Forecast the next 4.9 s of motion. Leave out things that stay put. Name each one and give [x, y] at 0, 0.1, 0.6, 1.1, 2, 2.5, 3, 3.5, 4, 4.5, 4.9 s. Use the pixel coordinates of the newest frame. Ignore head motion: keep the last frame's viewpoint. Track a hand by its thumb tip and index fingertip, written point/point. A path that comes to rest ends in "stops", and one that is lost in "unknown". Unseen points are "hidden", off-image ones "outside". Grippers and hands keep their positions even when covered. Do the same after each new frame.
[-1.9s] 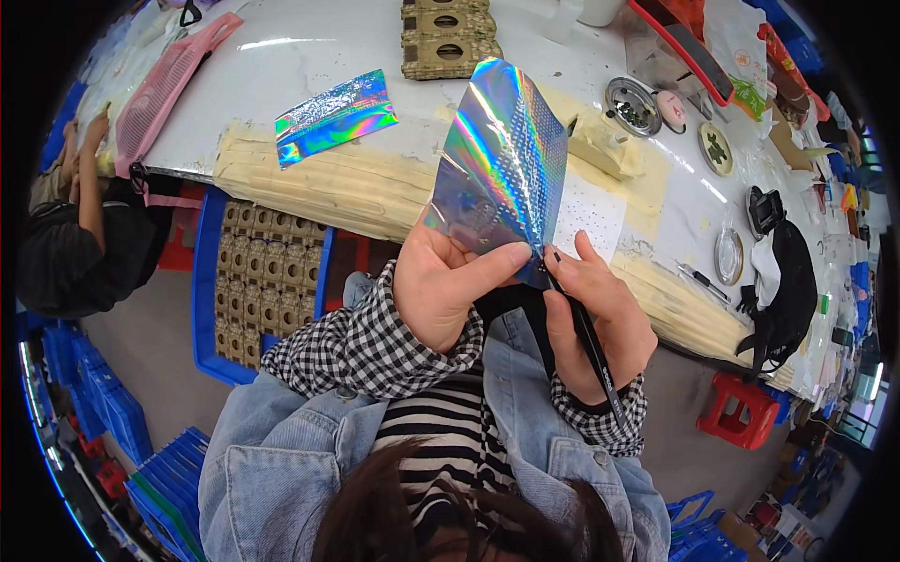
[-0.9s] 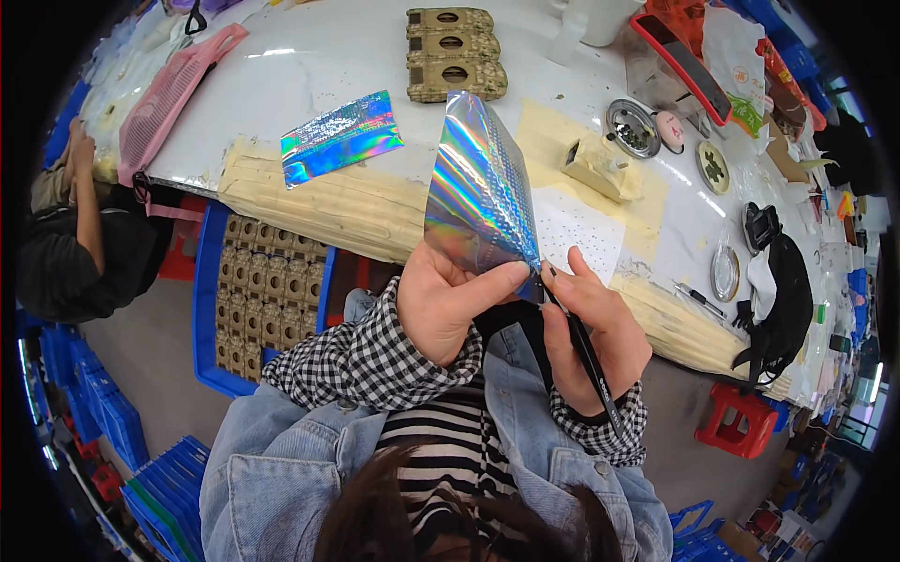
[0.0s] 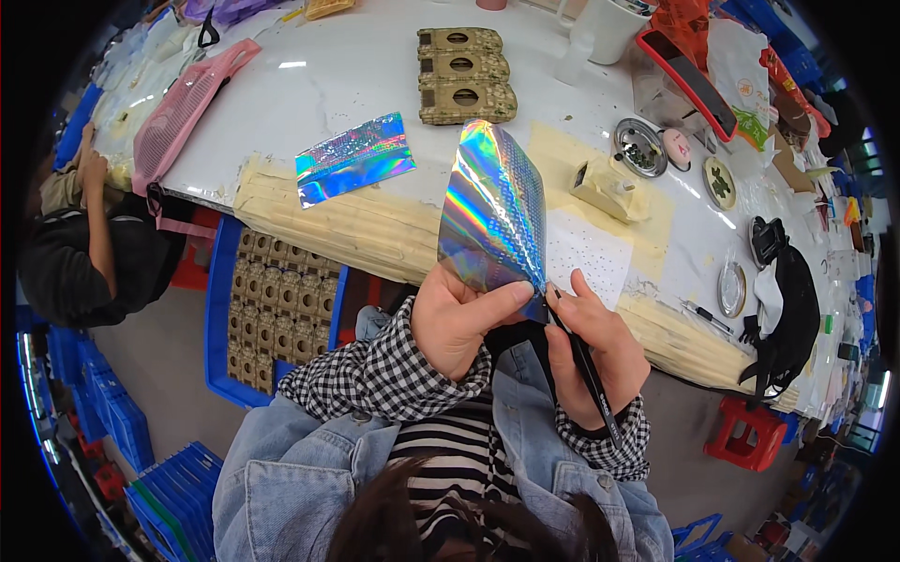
black tweezers: [587, 371] [586, 370] [584, 374] [584, 376] [562, 386] [561, 387] [561, 385] [563, 384] [569, 382] stops

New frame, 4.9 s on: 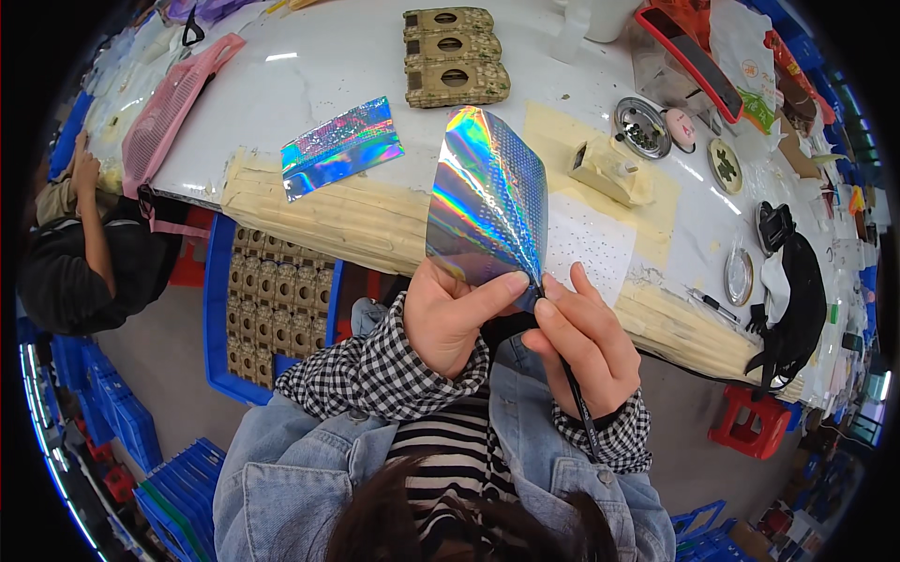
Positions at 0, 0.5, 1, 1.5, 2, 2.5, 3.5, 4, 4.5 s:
large dotted holographic sticker sheet: [487, 200] [496, 203] [436, 180] [422, 173] [427, 179] [453, 189] [299, 105] stops
black tweezers: [571, 377] [576, 378] [590, 366] [582, 366] [608, 363] [653, 348] [688, 339] stops
left hand: [516, 279]/[528, 264] [516, 279]/[522, 256] [432, 238]/[431, 196] [407, 231]/[403, 181] [409, 225]/[407, 180] [440, 233]/[436, 188] [278, 143]/[222, 145] [271, 147]/[218, 145] [276, 146]/[230, 146]
right hand: [522, 337]/[538, 305] [525, 340]/[546, 308] [551, 335]/[575, 306] [561, 325]/[572, 306] [579, 325]/[591, 313] [627, 352]/[637, 300] [689, 316]/[684, 290] [694, 311]/[689, 291] [695, 308]/[690, 292]

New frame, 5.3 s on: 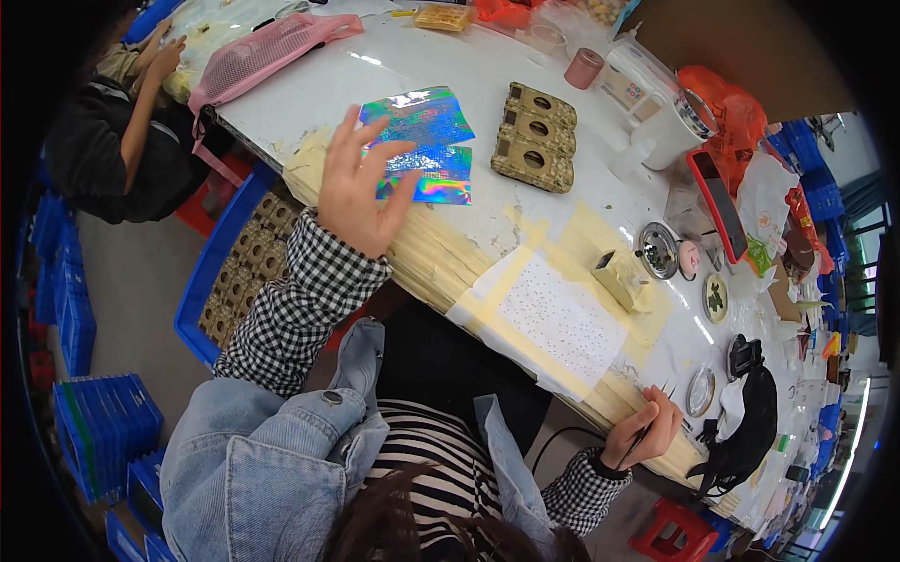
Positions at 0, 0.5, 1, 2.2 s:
left hand: [413, 168]/[406, 142] [428, 214]/[424, 194] [472, 192]/[486, 167] [388, 114]/[378, 93]

